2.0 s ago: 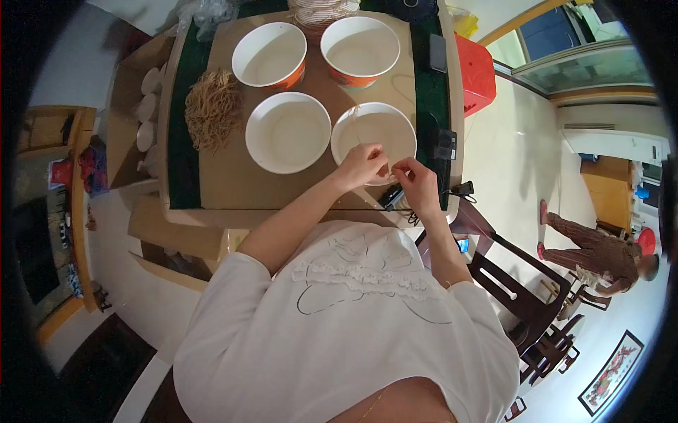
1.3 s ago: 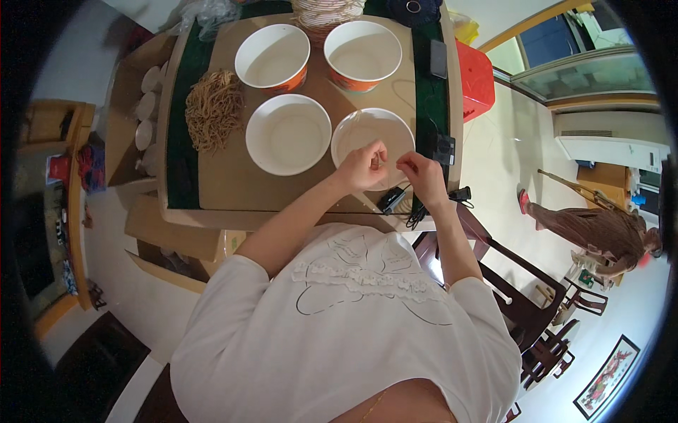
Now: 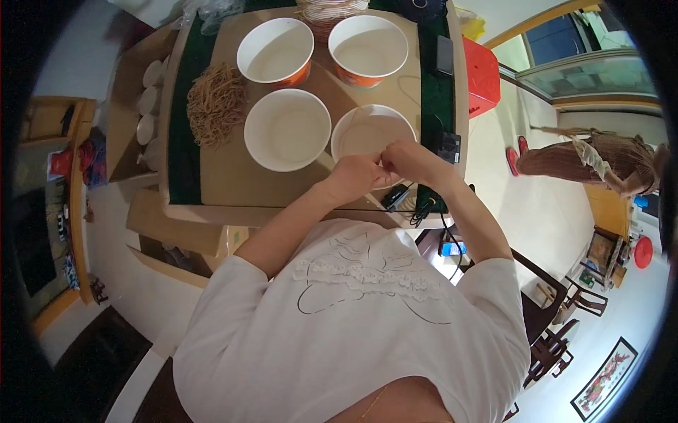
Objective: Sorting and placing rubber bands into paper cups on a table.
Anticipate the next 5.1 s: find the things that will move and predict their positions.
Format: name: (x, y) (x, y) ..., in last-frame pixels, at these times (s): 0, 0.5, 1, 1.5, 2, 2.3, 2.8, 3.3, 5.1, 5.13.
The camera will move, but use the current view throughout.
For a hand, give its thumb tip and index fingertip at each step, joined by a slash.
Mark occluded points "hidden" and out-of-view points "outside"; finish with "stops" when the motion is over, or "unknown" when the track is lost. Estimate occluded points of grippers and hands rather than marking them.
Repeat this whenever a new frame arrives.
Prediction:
orange and white paper bucket: (373, 143) (375, 142) (374, 142) (374, 144) (377, 148) (378, 148) (377, 148) (377, 148) (370, 170) (369, 170)
short tan string: (379, 165) (350, 131) (348, 134) (350, 135) (357, 133) (356, 132) (356, 133) (356, 133) (387, 168) (387, 168)
left hand: (388, 180)/(390, 176) (389, 180)/(384, 174) (393, 167)/(393, 172) (395, 167)/(391, 173) (389, 169)/(391, 171) (388, 175)/(389, 174) (390, 178)/(390, 178) (390, 178)/(390, 180) (388, 167)/(385, 173) (388, 166)/(385, 171)
right hand: (389, 170)/(389, 170) (401, 172)/(401, 171) (400, 179)/(403, 176) (400, 179)/(403, 176) (399, 177)/(401, 173) (400, 178)/(403, 173) (396, 183)/(398, 181) stops

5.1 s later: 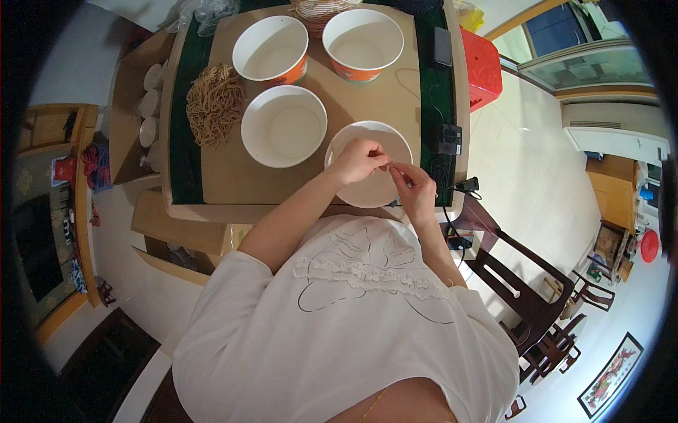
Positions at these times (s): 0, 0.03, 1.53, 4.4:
orange and white paper bucket: (369, 164) (368, 164) (394, 148) outside
short tan string: (386, 162) (386, 162) (415, 131) hidden
left hand: (387, 160)/(384, 166) (387, 159)/(383, 165) (408, 130)/(410, 133) outside
right hand: (394, 173)/(396, 170) (395, 172)/(396, 169) (429, 165)/(440, 144) (450, 421)/(438, 421)

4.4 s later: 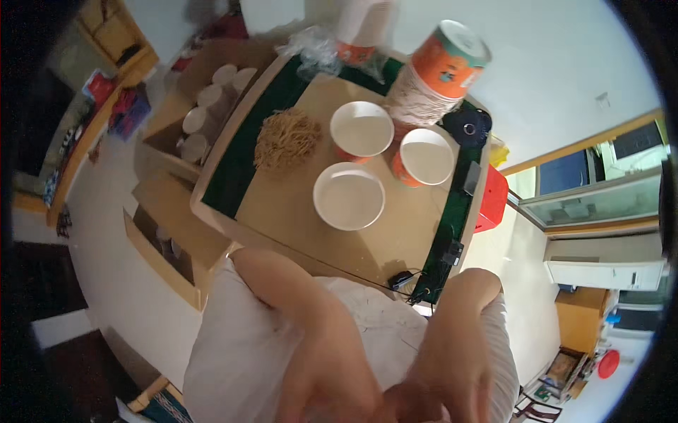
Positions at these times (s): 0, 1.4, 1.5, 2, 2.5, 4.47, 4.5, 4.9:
short tan string: hidden (261, 119) (249, 105) (267, 77) (314, 189) (385, 247) (385, 247) (389, 237)
left hand: outside (246, 105)/(248, 105) (226, 86)/(234, 86) (251, 14)/(252, 18) (344, 230)/(342, 226) (376, 255)/(384, 251) (376, 256)/(383, 252) (386, 235)/(385, 233)
right hand: outside (403, 260)/(398, 254) (401, 256)/(397, 251) (379, 254)/(373, 249) (365, 232)/(348, 223) (384, 257)/(377, 260) (384, 257)/(377, 261) (391, 237)/(392, 238)

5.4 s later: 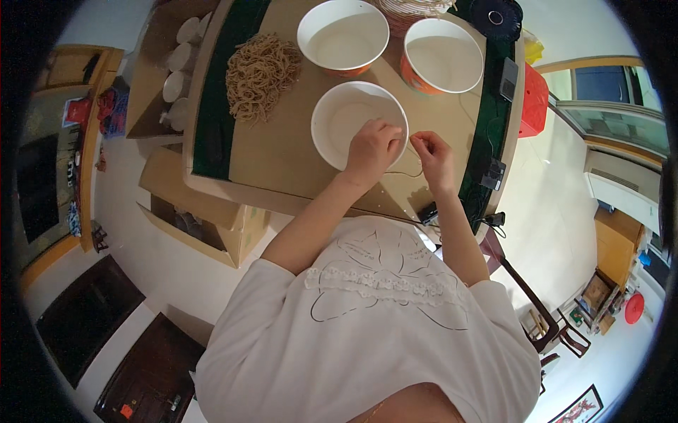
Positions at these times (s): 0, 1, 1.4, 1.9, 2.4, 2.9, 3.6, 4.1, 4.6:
orange and white paper bucket: (359, 126) (367, 138) (366, 137) (370, 130) (361, 136) (366, 135) (367, 134) (364, 132) (360, 131)
short tan string: (408, 172) (410, 138) (410, 139) (415, 135) (405, 146) (408, 143) (408, 141) (411, 137) (411, 133)
left hand: (396, 142)/(398, 132) (406, 139)/(405, 141) (415, 153)/(408, 147) (419, 152)/(413, 147) (407, 135)/(409, 144) (408, 141)/(410, 141) (406, 142)/(404, 139) (407, 147)/(406, 143) (405, 140)/(402, 136)

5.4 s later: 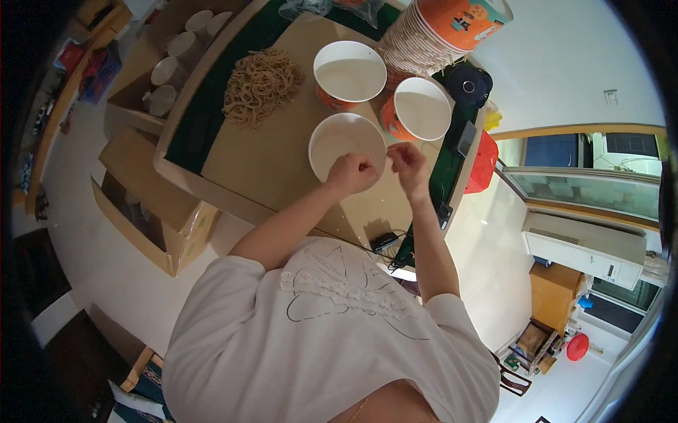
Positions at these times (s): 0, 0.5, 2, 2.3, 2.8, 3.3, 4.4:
orange and white paper bucket: (347, 151) (333, 149) (346, 159) (348, 160) (349, 158) (348, 163) (339, 162)
short tan string: (386, 157) (379, 163) (371, 174) (373, 176) (374, 182) (367, 183) (362, 181)
left hand: (376, 171)/(367, 169) (379, 174)/(374, 174) (375, 179)/(366, 177) (371, 175)/(367, 174) (371, 192)/(368, 186) (370, 177)/(366, 184) (365, 176)/(364, 179)
right hand: (389, 153)/(388, 151) (405, 138)/(403, 135) (382, 177)/(377, 173) (381, 177)/(378, 173) (382, 178)/(380, 174) (376, 186)/(376, 180) (368, 183)/(370, 182)

